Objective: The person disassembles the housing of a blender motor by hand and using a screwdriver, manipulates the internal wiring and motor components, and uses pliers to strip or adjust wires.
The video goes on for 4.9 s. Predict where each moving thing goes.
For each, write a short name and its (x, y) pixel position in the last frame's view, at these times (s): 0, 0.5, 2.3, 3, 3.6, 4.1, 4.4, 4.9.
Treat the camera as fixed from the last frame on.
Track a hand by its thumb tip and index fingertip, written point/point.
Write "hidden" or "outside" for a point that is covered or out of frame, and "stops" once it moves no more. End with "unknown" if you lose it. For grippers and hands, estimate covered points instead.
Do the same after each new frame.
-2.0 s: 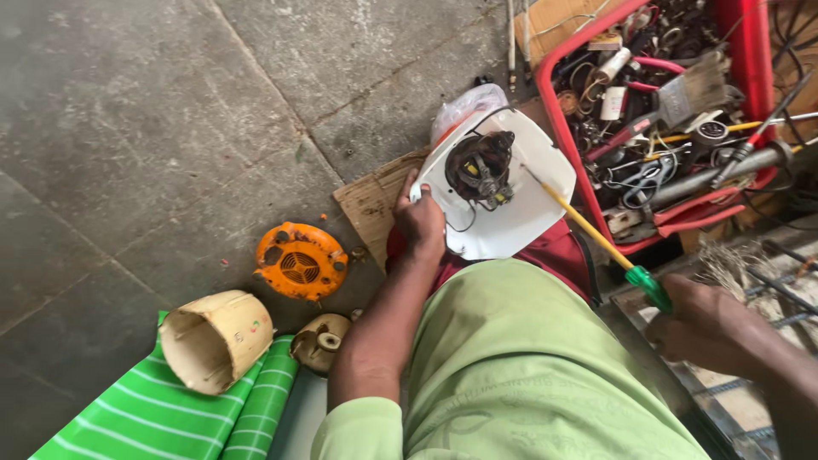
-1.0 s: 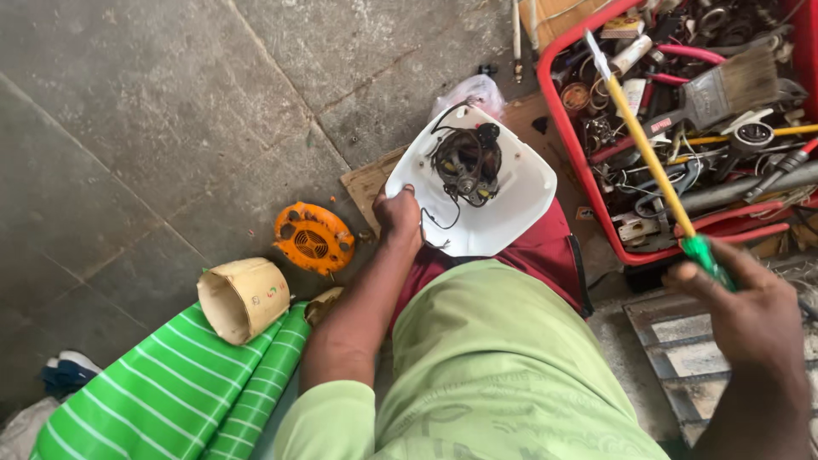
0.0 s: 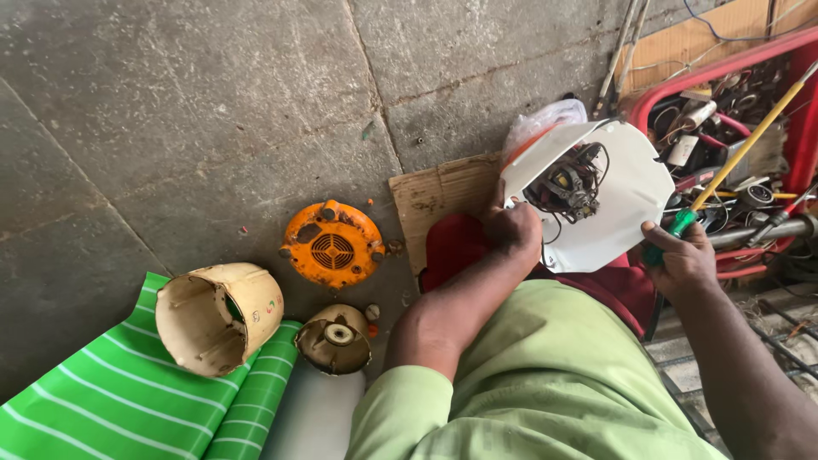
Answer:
white and orange blender motor housing: (585, 194) (596, 188) hidden (625, 269) (617, 243) (587, 264) (596, 283) (600, 308)
long yellow screwdriver with green handle: (735, 160) (770, 149) hidden (748, 267) stops
right hand: (647, 226)/(666, 219) (656, 217)/(674, 210) (672, 257)/(664, 251) (700, 284)/(708, 262) (633, 256)/(642, 223) (628, 279)/(626, 248) (594, 263)/(601, 240) (625, 257)/(627, 242)

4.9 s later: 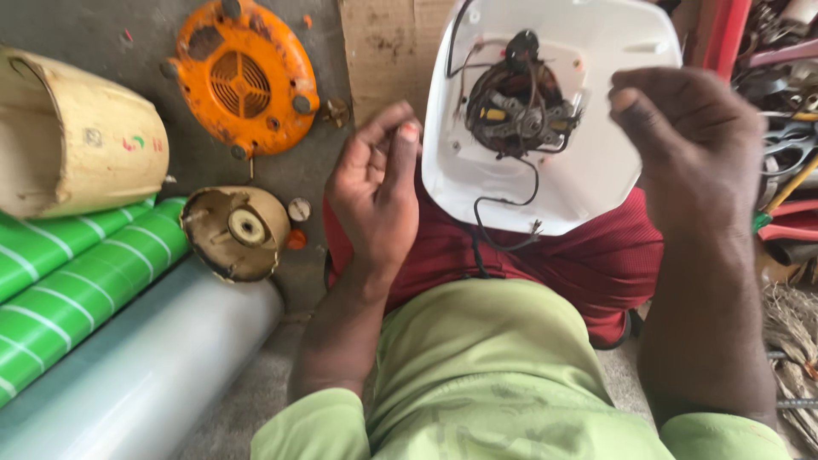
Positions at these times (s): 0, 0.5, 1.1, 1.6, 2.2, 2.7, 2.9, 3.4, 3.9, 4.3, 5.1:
white and orange blender motor housing: (543, 112) (543, 112) (543, 112) (543, 112) (545, 123) (489, 21) (260, 65) (229, 95) (209, 82) (271, 123) (507, 86)
clear plastic bag: hidden hidden hidden hidden hidden (481, 153) (464, 111) (660, 153) (606, 143) (607, 193) (659, 224)
brown motor wire: (483, 45) (450, 123) (520, 197) hidden hidden hidden hidden hidden hidden hidden hidden
left hand: (413, 134)/(404, 111) (498, 150)/(475, 120) (442, 253)/(449, 236) (362, 252)/(361, 231) (544, 235)/(539, 222) (420, 125)/(415, 87) (208, 178)/(184, 99) (153, 154)/(126, 86) (88, 194)/(61, 118) (76, 283)/(41, 196) (382, 89)/(378, 50)
right hand: (608, 105)/(616, 87) (502, 192)/(502, 169) (643, 156)/(641, 130) (656, 94)/(649, 81) (580, 70)/(559, 72) (522, 84)/(522, 83) (527, 93)/(530, 84) (693, 192)/(693, 189) (622, 201)/(631, 198) (652, 176)/(660, 156) (697, 79)/(614, 47)

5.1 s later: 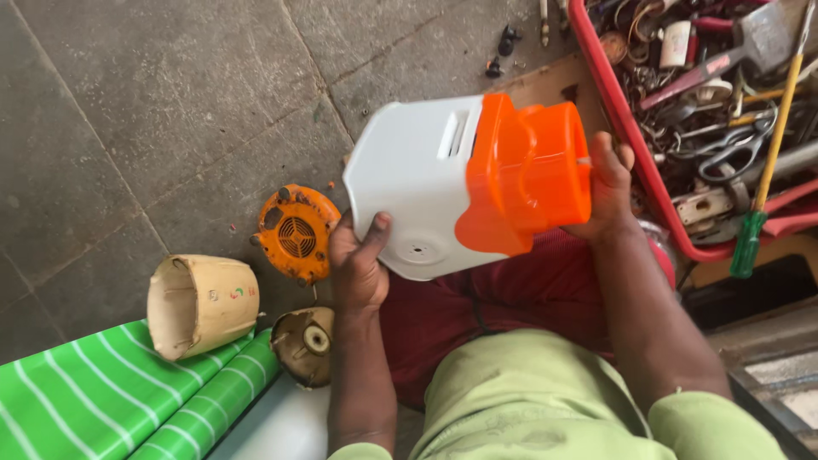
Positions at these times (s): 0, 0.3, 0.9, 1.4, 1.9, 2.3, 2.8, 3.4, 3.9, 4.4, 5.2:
white and orange blender motor housing: (463, 183) (487, 181) (488, 190) (476, 200) (473, 200) (472, 199) (471, 205) (479, 210) (494, 190) (363, 225) (286, 285)
clear plastic bag: (656, 236) (656, 236) (656, 236) (656, 236) hidden hidden hidden hidden hidden (635, 212) (466, 132)
left hand: (381, 214)/(376, 192) (383, 195)/(416, 174) (409, 207)/(438, 190) (406, 212)/(441, 190) (406, 213)/(439, 189) (404, 215)/(436, 190) (397, 220)/(432, 191) (399, 217)/(429, 194) (401, 223)/(404, 198) (318, 283)/(303, 260) (237, 342)/(227, 320)
right hand: (604, 127)/(538, 129) (641, 130)/(536, 129) (587, 124)/(509, 135) (588, 163)/(491, 176) (501, 200)/(488, 165) (518, 179)/(490, 159) (519, 188)/(508, 178) (543, 189)/(528, 190) (662, 145)/(595, 134) (651, 241)/(674, 250) (497, 165)/(498, 158)

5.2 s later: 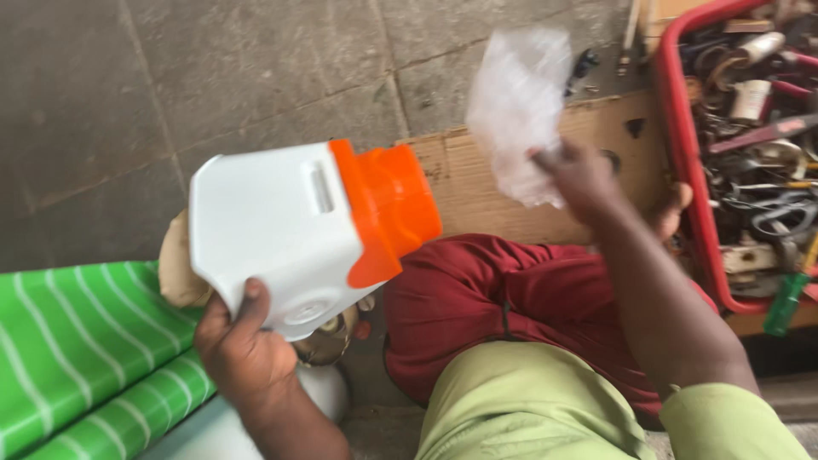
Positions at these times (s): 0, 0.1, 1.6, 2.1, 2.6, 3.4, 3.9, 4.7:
white and orange blender motor housing: (311, 233) (313, 222) (513, 195) (517, 203) stops
clear plastic bag: (518, 112) (487, 122) hidden hidden hidden (426, 159) (426, 159) hidden
round black switch with red button: hidden hidden (393, 191) (393, 191) (393, 191) (418, 174) (431, 207) (419, 263)
black motor wire: hidden hidden (498, 266) (498, 266) (498, 266) (498, 266) (498, 266) (525, 271)
brown motor wire: hidden hidden (431, 216) (431, 216) (477, 263) (463, 265) stops
left hand: (249, 282)/(239, 258) (257, 272)/(250, 250) (569, 279)/(575, 259) (415, 243)/(373, 212) (443, 315)/(451, 303) (424, 165)/(433, 163) (453, 220)/(432, 192) (435, 279)/(417, 251)
right hand: (538, 156)/(539, 149) (494, 166)/(504, 154) (579, 225)/(571, 195) (580, 217)/(586, 177) (584, 316)/(569, 280) (582, 317)/(575, 289) (575, 269)/(572, 255) (599, 279)/(617, 268)

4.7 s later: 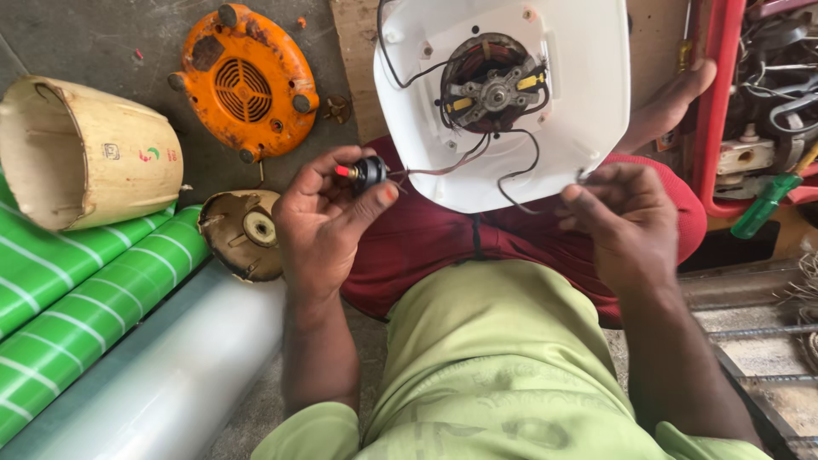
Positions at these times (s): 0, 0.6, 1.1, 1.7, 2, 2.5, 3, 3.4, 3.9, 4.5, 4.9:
round black switch with red button: (367, 174) (340, 145) (357, 134) (370, 145) (372, 148) (362, 144) (365, 138) (368, 117) stops
black motor wire: (504, 183) (616, 159) (609, 165) (598, 164) (598, 164) (591, 165) (590, 163) (587, 163) (561, 209) (539, 187) (540, 196)
brown motor wire: (435, 172) (435, 172) (435, 172) (435, 172) (435, 172) (435, 172) (435, 172) (435, 172) (421, 175) (414, 188) (405, 189)
left hand: (388, 194)/(361, 155) (332, 121)/(335, 120) (336, 113)/(345, 120) (343, 132)/(362, 125) (344, 130)/(369, 126) (333, 118)/(354, 137) (328, 118)/(355, 133) (342, 137)/(358, 144) (361, 245)/(352, 230) (328, 255)/(322, 230) (385, 253)/(370, 224)
right hand: (577, 189)/(598, 176) (775, 170)/(760, 173) (788, 167)/(762, 157) (730, 159)/(720, 144) (737, 153)/(721, 148) (715, 133)/(714, 145) (716, 125)/(714, 138) (712, 125)/(712, 138) (665, 321)/(651, 318) (566, 211)/(573, 206) (566, 184)/(538, 176)

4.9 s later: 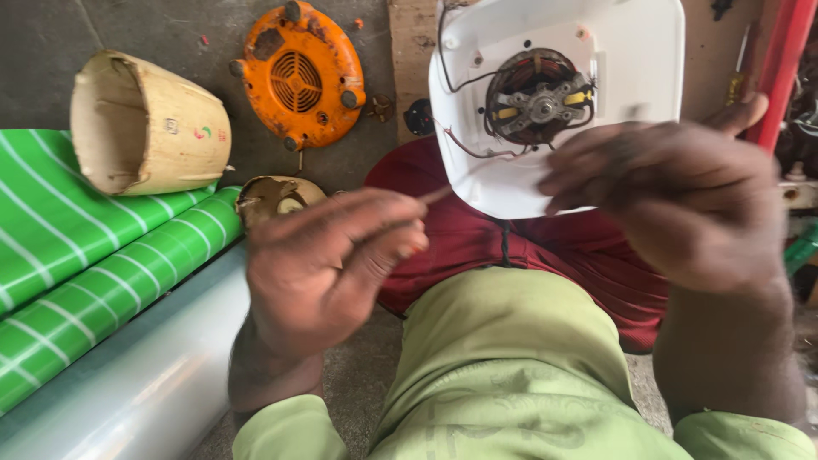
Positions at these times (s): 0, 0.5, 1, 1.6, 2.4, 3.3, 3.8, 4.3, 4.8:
round black switch with red button: (421, 118) (421, 118) (421, 118) (421, 118) (421, 118) (416, 134) (421, 146) (438, 157) (441, 162)
black motor wire: (585, 215) (582, 223) (562, 228) (547, 230) stops
brown motor wire: (458, 185) (445, 126) (438, 127) (448, 125) (442, 146) (588, 134) (610, 146) (491, 173) (489, 179)
left hand: (425, 245)/(416, 215) (343, 142)/(335, 128) (322, 140)/(314, 128) (313, 139)/(305, 127) (350, 167)/(333, 150) (431, 158)/(427, 107) (429, 179)/(421, 124) (438, 184)/(438, 135) (430, 185)/(443, 142)
right hand: (619, 207)/(592, 194) (599, 303)/(601, 310) (552, 329)/(555, 318) (557, 283)/(549, 276) (550, 173)/(533, 132) (676, 83)/(684, 88) (711, 79)/(692, 107) (503, 178)/(509, 173) (501, 185)/(506, 182)

